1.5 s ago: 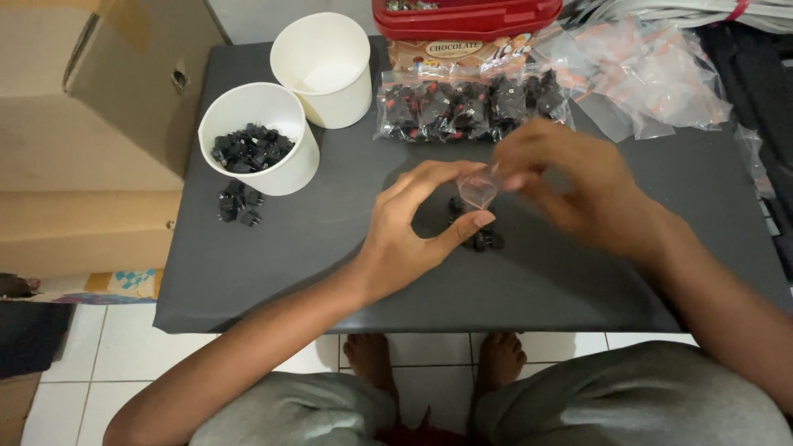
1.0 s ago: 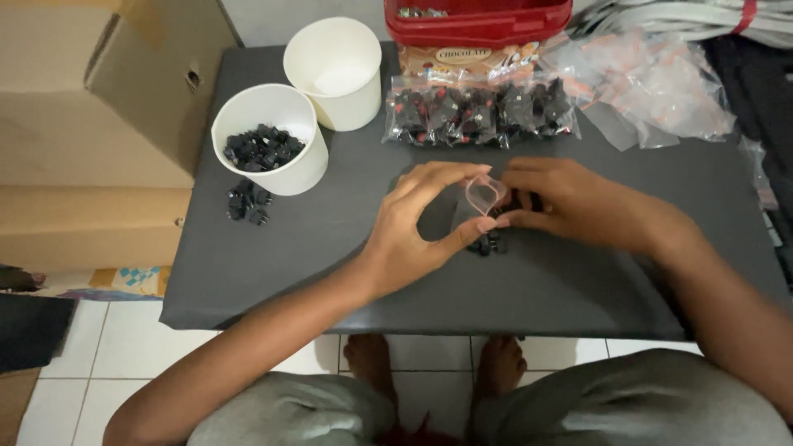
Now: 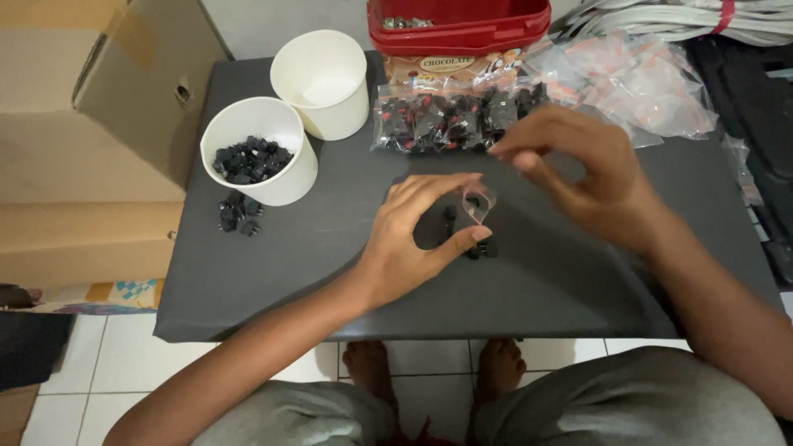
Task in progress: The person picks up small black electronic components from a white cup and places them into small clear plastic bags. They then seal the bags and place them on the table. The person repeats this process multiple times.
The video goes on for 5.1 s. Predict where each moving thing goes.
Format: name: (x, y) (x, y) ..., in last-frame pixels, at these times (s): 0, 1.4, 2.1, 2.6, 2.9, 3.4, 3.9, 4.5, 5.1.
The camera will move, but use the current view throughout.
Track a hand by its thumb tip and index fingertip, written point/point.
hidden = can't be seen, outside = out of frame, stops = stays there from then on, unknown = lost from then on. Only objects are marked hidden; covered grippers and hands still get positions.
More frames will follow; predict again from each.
small clear zip bag: (475, 211) (471, 198) (456, 196) (459, 193) (468, 199) (467, 199) (456, 196) (458, 193) (480, 205)
small black switch: hidden (483, 234) (475, 229) (486, 160) (488, 174) hidden hidden hidden hidden
small black switch: hidden hidden hidden hidden hidden hidden hidden (484, 201) (541, 155)
left hand: (484, 233)/(477, 183) (480, 222)/(473, 172) (469, 213)/(453, 158) (467, 216)/(453, 162) (476, 221)/(472, 173) (475, 221)/(470, 172) (466, 213)/(454, 165) (467, 213)/(455, 159) (486, 226)/(485, 178)
right hand: (514, 162)/(498, 155) (509, 152)/(495, 145) (468, 239)/(460, 219) (490, 169)/(479, 158) (492, 182)/(484, 162) (633, 180)/(634, 187) (462, 226)/(470, 210) (475, 213)/(463, 203) (543, 162)/(558, 159)

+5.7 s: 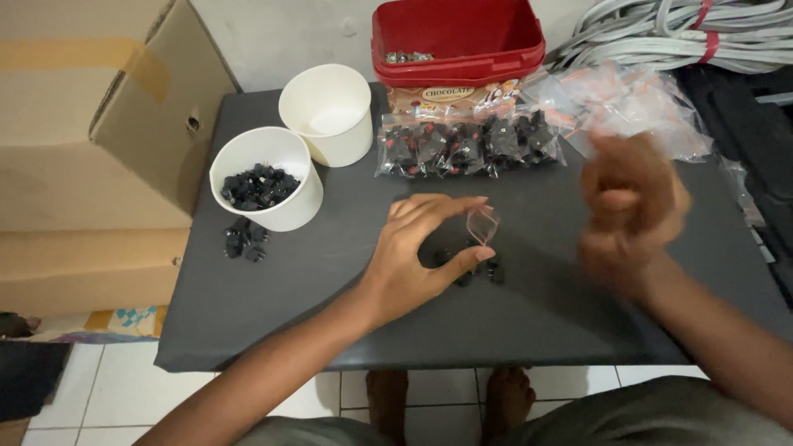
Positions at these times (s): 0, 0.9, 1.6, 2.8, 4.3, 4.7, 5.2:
small clear zip bag: (480, 230) (466, 213) (476, 224) (474, 222) (479, 228) (471, 220) (477, 226)
small black switch: hidden (476, 257) (492, 203) hidden hidden hidden hidden
small black switch: hidden hidden (497, 254) (496, 247) (480, 222) hidden hidden
small black switch: (496, 275) (496, 275) (496, 275) (496, 275) (496, 275) (495, 265) (497, 188)
left hand: (488, 254)/(485, 207) (476, 231)/(469, 190) (486, 242)/(483, 197) (483, 242)/(478, 199) (486, 248)/(482, 204) (479, 241)/(476, 196) (484, 249)/(479, 201)
right hand: (621, 196)/(599, 141) (479, 277)/(471, 258) (495, 216)/(486, 189) (496, 259)/(491, 251) (505, 197)/(504, 199) (499, 288)/(496, 263) (501, 195)/(505, 176)

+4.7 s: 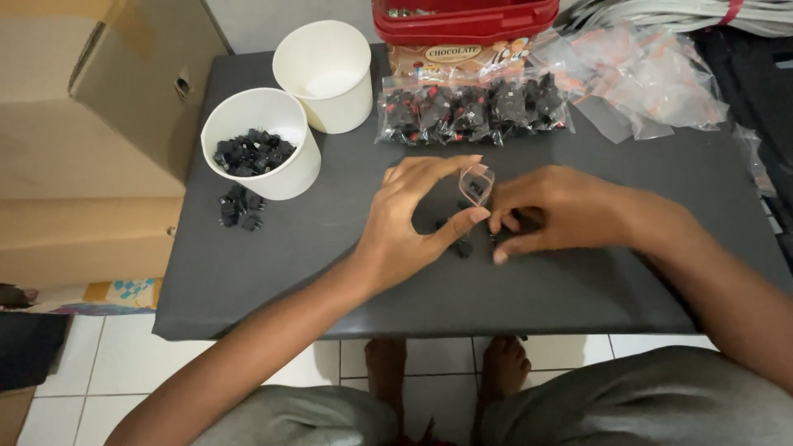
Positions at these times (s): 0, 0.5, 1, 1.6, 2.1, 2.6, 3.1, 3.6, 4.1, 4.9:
small clear zip bag: (473, 192) (480, 198) (480, 204) (467, 189) (477, 199) (473, 202) (469, 211) (467, 196) (472, 198) (475, 204)
small black switch: (498, 239) (507, 152) (490, 198) hidden hidden hidden hidden hidden hidden hidden
small black switch: (463, 248) (463, 248) (463, 248) (466, 248) (504, 161) (478, 190) hidden hidden hidden hidden
left hand: (482, 214)/(479, 166) (487, 222)/(483, 172) (491, 230)/(485, 179) (477, 208)/(468, 159) (486, 222)/(481, 169) (487, 224)/(485, 174) (476, 223)/(488, 171) (481, 223)/(485, 155) (478, 218)/(488, 174) (489, 239)/(484, 174)
right hand: (500, 263)/(498, 238) (505, 165)/(510, 144) (499, 203)/(486, 173) (474, 267)/(462, 242) (508, 172)/(500, 151) (510, 211)/(485, 197) (494, 232)/(474, 195) (492, 196)/(482, 188) (492, 202)/(480, 199) (490, 190)/(474, 180)

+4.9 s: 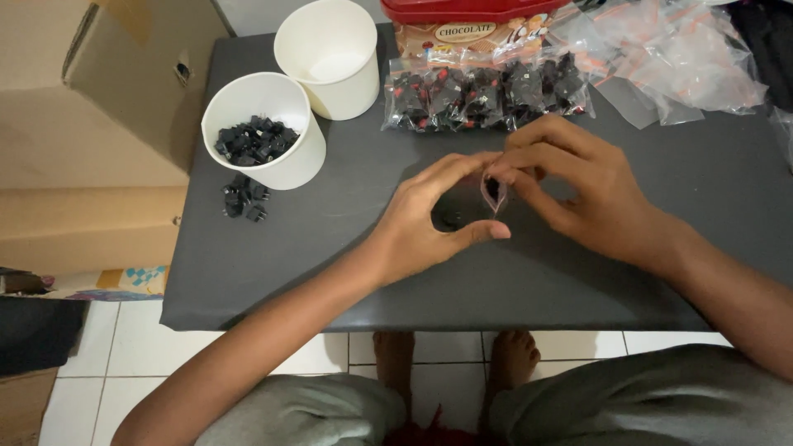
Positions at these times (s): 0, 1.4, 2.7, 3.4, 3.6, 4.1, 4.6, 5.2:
small clear zip bag: (492, 192) (489, 193) (487, 208) (475, 211) (477, 206) (479, 196) (484, 187) (490, 208)
small black switch: (451, 219) (495, 176) (493, 203) (485, 195) (482, 193) hidden hidden hidden
left hand: (506, 229)/(502, 160) (500, 220)/(499, 160) (492, 219)/(507, 172) (483, 212)/(498, 171) (487, 216)/(498, 153) (486, 209)/(494, 143) (478, 196)/(497, 143) (487, 201)/(512, 189)
right hand: (508, 177)/(492, 167) (507, 186)/(496, 172) (499, 225)/(487, 198) (495, 215)/(486, 194) (494, 203)/(489, 179) (501, 201)/(494, 187) (507, 192)/(494, 167) (507, 190)/(495, 186)

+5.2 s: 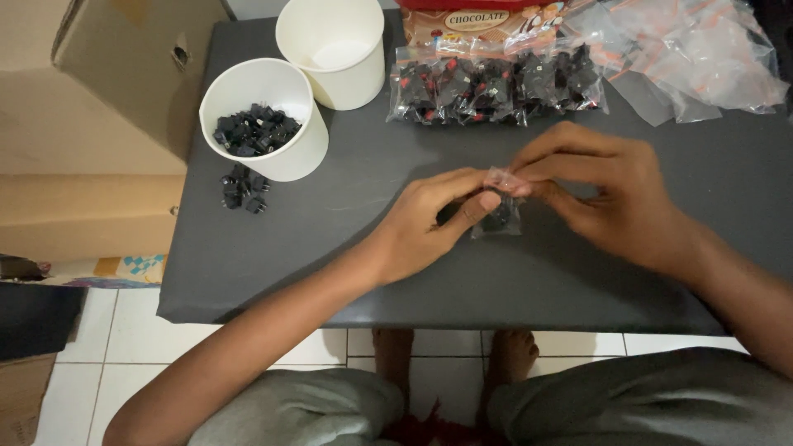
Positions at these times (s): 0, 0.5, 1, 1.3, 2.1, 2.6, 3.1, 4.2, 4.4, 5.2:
small clear zip bag: (497, 206) (493, 189) (495, 188) (504, 198) (504, 209) (497, 219) (496, 218) (488, 216) stops
left hand: (494, 198)/(520, 186) (489, 184)/(482, 173) (482, 179)/(486, 176) (489, 195)/(493, 193) (490, 198)/(488, 192) (489, 203)/(491, 197) (487, 208)/(489, 202) (480, 207)/(481, 203) (485, 209)/(484, 207) (478, 204)/(468, 207)
right hand: (514, 188)/(503, 182) (522, 173)/(519, 156) (521, 180)/(515, 169) (530, 208)/(525, 197) (528, 216)/(524, 204) (516, 211)/(511, 200) (510, 214)/(506, 205) (500, 221)/(498, 207) (497, 216)/(498, 209) (506, 220)/(499, 203)

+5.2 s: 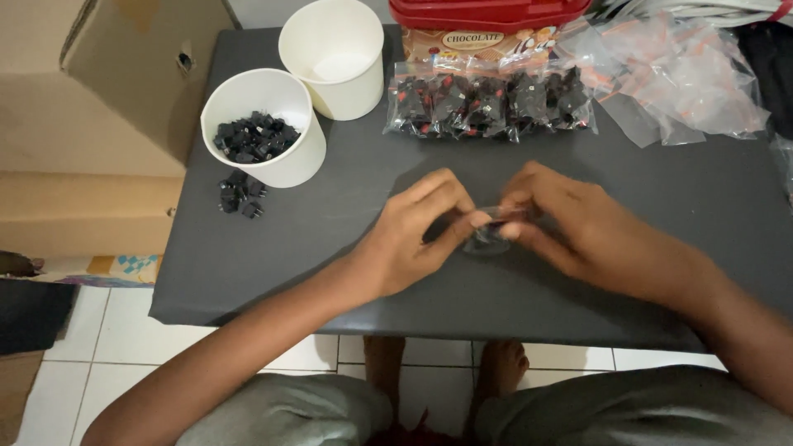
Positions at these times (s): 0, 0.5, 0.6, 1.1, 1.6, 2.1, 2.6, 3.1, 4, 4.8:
small clear zip bag: (488, 232) (493, 240) (491, 241) (498, 213) (503, 225) (492, 222) (488, 235) (489, 238) (500, 210) (584, 132)
left hand: (481, 219)/(471, 221) (483, 230)/(466, 238) (476, 223)/(467, 231) (490, 229)/(494, 204) (487, 231)/(484, 229) (479, 229)/(475, 225) (488, 237)/(468, 237) (480, 227)/(486, 238) (480, 207)/(474, 211) (566, 149)/(574, 119)
right hand: (507, 235)/(501, 218) (506, 236)/(536, 233) (510, 231)/(533, 235) (508, 251)/(485, 213) (509, 239)/(493, 228) (505, 230)/(477, 214) (499, 245)/(476, 248) (497, 239)/(494, 247) (522, 213)/(550, 220) (581, 193)/(597, 157)

